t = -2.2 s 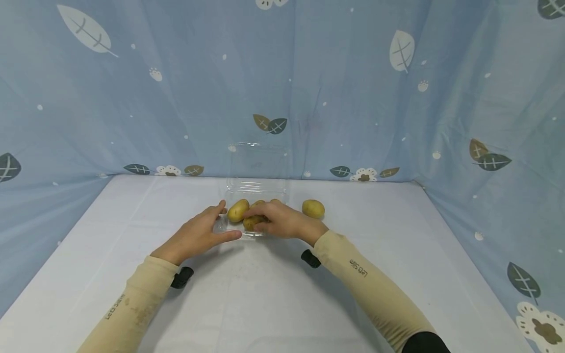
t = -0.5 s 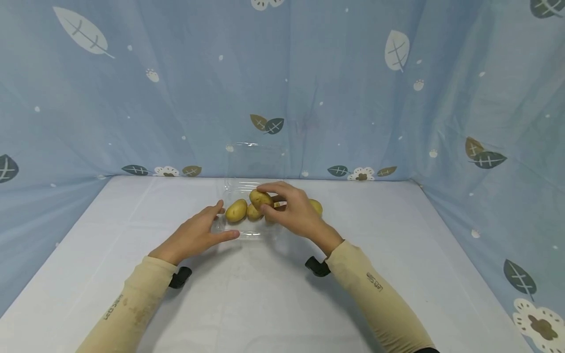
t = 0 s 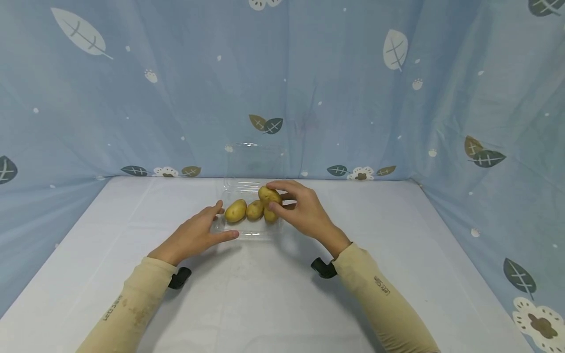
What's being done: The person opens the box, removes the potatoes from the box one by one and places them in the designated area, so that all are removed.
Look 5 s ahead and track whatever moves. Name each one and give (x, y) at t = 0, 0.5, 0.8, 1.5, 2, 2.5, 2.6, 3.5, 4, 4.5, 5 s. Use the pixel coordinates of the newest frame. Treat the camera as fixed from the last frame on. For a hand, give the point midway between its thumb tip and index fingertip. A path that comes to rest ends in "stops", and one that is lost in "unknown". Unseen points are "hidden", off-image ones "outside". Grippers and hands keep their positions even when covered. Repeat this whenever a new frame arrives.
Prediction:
yellow potato with brown marks: (269, 196) (283, 187) (290, 186) (311, 186) (325, 189) (330, 193) (331, 193) (333, 202) (331, 207) stops
right hand: (264, 197) (279, 187) (287, 186) (309, 186) (324, 188) (328, 191) (329, 192) (330, 200) (329, 204) stops

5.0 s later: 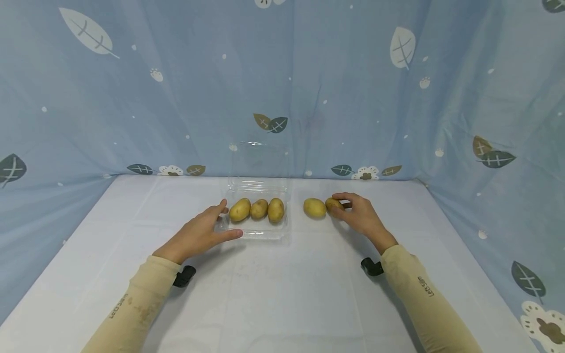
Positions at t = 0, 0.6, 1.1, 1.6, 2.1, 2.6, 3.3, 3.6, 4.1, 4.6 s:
right hand: (331, 204) (333, 205) (335, 202) (332, 198) (321, 198) (302, 201) (284, 205) (279, 203) (270, 200) (264, 207)

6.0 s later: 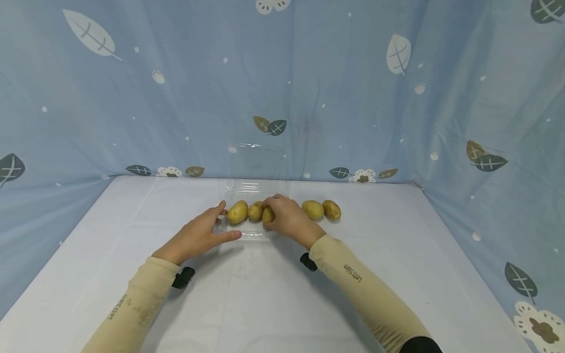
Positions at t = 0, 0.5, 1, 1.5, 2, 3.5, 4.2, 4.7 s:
oval yellow potato: (268, 216) (268, 216) (267, 214) (267, 211) (276, 206) (333, 197) (353, 204) (352, 207)
right hand: (261, 218) (260, 218) (260, 218) (258, 212) (267, 209) (328, 198) (348, 204) (347, 209)

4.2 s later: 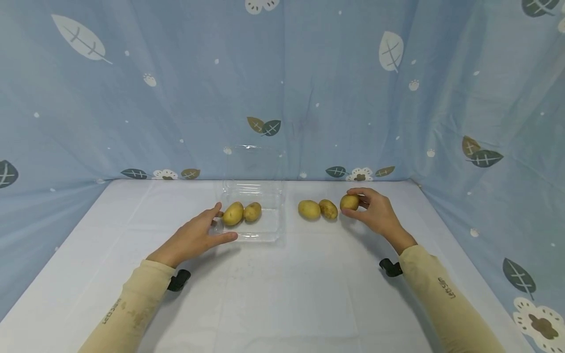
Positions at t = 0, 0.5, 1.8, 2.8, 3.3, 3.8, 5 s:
right hand: (344, 203) (343, 208) (342, 212) (342, 207) (342, 203) (341, 193) (291, 185)

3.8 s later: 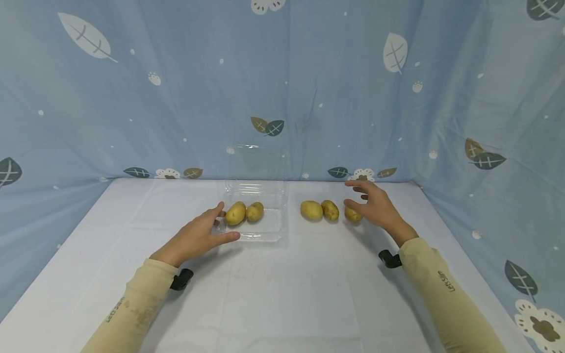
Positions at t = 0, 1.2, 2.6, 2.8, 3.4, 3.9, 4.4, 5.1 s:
right hand: (344, 194) (294, 186) (252, 204) (250, 205) (247, 210) (247, 215) (248, 218) (247, 221)

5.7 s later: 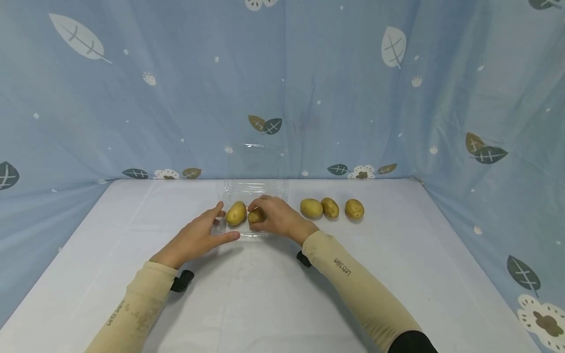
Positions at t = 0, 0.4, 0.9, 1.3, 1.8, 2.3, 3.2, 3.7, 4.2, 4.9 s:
small yellow potato: (256, 216) (256, 217) (258, 218) (258, 216) (258, 214) (258, 209) (292, 198) (319, 199) (346, 193) (372, 202)
right hand: (246, 222) (246, 224) (248, 224) (248, 223) (248, 220) (248, 213) (284, 202) (312, 203) (340, 197) (368, 204)

